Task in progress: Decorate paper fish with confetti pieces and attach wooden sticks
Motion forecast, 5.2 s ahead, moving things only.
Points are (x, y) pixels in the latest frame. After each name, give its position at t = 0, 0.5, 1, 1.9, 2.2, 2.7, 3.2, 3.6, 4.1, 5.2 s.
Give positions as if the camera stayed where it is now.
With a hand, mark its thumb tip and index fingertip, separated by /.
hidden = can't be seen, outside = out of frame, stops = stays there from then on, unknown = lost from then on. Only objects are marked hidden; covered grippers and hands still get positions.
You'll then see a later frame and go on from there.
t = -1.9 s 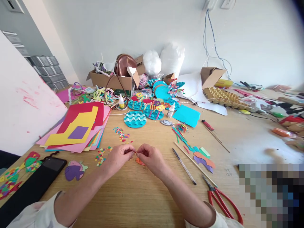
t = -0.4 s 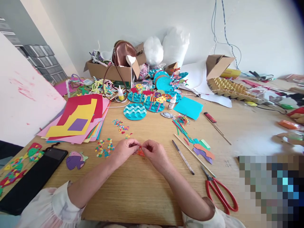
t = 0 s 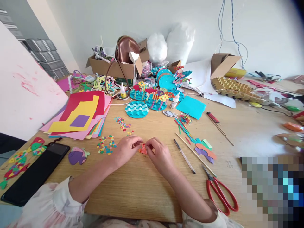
left hand: (141, 145)/(143, 144) (141, 146)/(143, 147) (142, 151)/(146, 151) (135, 153)/(140, 154) (136, 153)/(140, 154) (136, 154)/(141, 152) (137, 156)/(142, 153) stops
right hand: (148, 147)/(146, 149) (146, 146)/(147, 152) (146, 149)/(147, 154) (146, 153)/(144, 158) (144, 152)/(142, 157) (144, 152)/(143, 155) (145, 151)/(143, 154) (145, 151)/(143, 154) (146, 152)/(143, 154) (144, 153)/(139, 154)

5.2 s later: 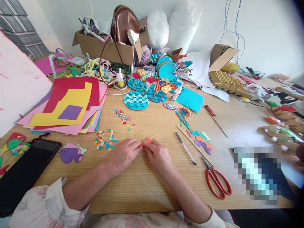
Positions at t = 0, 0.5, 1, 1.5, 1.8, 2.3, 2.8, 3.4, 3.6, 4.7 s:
left hand: (140, 152)/(143, 148) (139, 152)/(143, 148) (139, 152)/(143, 148) (139, 153)/(144, 148) (139, 151)/(144, 147) (138, 152)/(143, 147) (139, 152)/(144, 148) (139, 152)/(144, 148) (138, 153)/(143, 150) (130, 136)/(134, 138)
right hand: (147, 147)/(141, 148) (147, 147)/(141, 149) (147, 147)/(141, 149) (149, 147)/(143, 148) (148, 149)/(142, 149) (148, 149)/(142, 150) (147, 148)/(141, 148) (153, 146)/(147, 147) (162, 143)/(156, 143) (155, 134)/(149, 136)

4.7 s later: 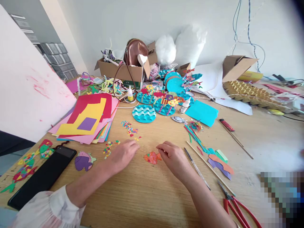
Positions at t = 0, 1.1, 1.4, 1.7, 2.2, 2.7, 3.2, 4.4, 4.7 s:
yellow confetti piece: hidden hidden hidden hidden (141, 137) (157, 155) (158, 157) (156, 160) (155, 161)
left hand: (135, 149)/(139, 151) (134, 136)/(134, 139) (133, 136)/(135, 139) (134, 138)/(135, 140) (136, 138)/(138, 141) (160, 155)/(157, 155) (160, 157)/(157, 157) (154, 161)/(155, 164) (148, 158)/(150, 161)
right hand: (160, 149)/(155, 151) (164, 151)/(158, 152) (164, 150)/(158, 152) (164, 151)/(158, 152) (164, 151)/(157, 151) (157, 156)/(155, 156) (156, 159)/(157, 161) (158, 162)/(155, 165) (158, 163)/(155, 166)

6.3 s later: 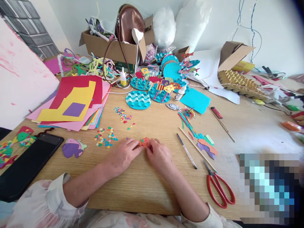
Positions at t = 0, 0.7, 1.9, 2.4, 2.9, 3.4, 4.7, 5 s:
left hand: (138, 153)/(144, 148) (138, 152)/(144, 147) (138, 153)/(144, 148) (137, 153)/(143, 148) (125, 130)/(133, 129) (122, 118)/(124, 119) (128, 116)/(130, 117) (128, 116)/(129, 118)
right hand: (149, 147)/(147, 149) (150, 148)/(144, 150) (150, 147)/(144, 147) (149, 148)/(143, 150) (162, 151)/(156, 150) (162, 152)/(157, 152) stops

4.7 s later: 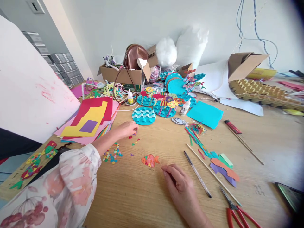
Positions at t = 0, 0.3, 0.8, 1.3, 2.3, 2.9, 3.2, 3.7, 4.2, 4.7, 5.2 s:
purple confetti piece: hidden hidden hidden hidden (137, 133) (145, 140) (146, 141) (147, 140) (140, 135) (139, 133) (138, 132)
right hand: (166, 171)/(160, 172) (166, 172)/(160, 172) (165, 172)/(159, 172) (146, 142)/(142, 142) (138, 134)/(138, 137) (146, 140)/(147, 142) (146, 141)/(149, 144) (147, 140)/(149, 143) (141, 135)/(141, 138) (145, 135)/(142, 137) (140, 134)/(137, 135)

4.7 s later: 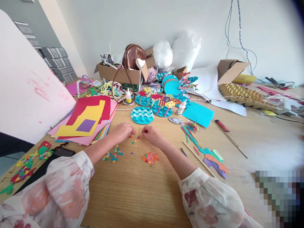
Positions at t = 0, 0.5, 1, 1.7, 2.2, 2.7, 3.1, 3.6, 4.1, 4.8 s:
purple confetti piece: (139, 132) (138, 131) (139, 136) (149, 144) (152, 152) (150, 154) (150, 154) hidden hidden hidden
left hand: (129, 131)/(131, 134) (131, 129)/(132, 130) (138, 135)/(138, 136) (147, 145)/(147, 146) (142, 146)/(145, 148) (139, 154)/(145, 156) (139, 155)/(145, 159) (141, 156)/(146, 159) stops
right hand: (144, 133)/(142, 135) (139, 132)/(137, 134) (140, 134)/(140, 137) (152, 145)/(151, 147) (155, 152)/(154, 155) (154, 155)/(151, 158) stops

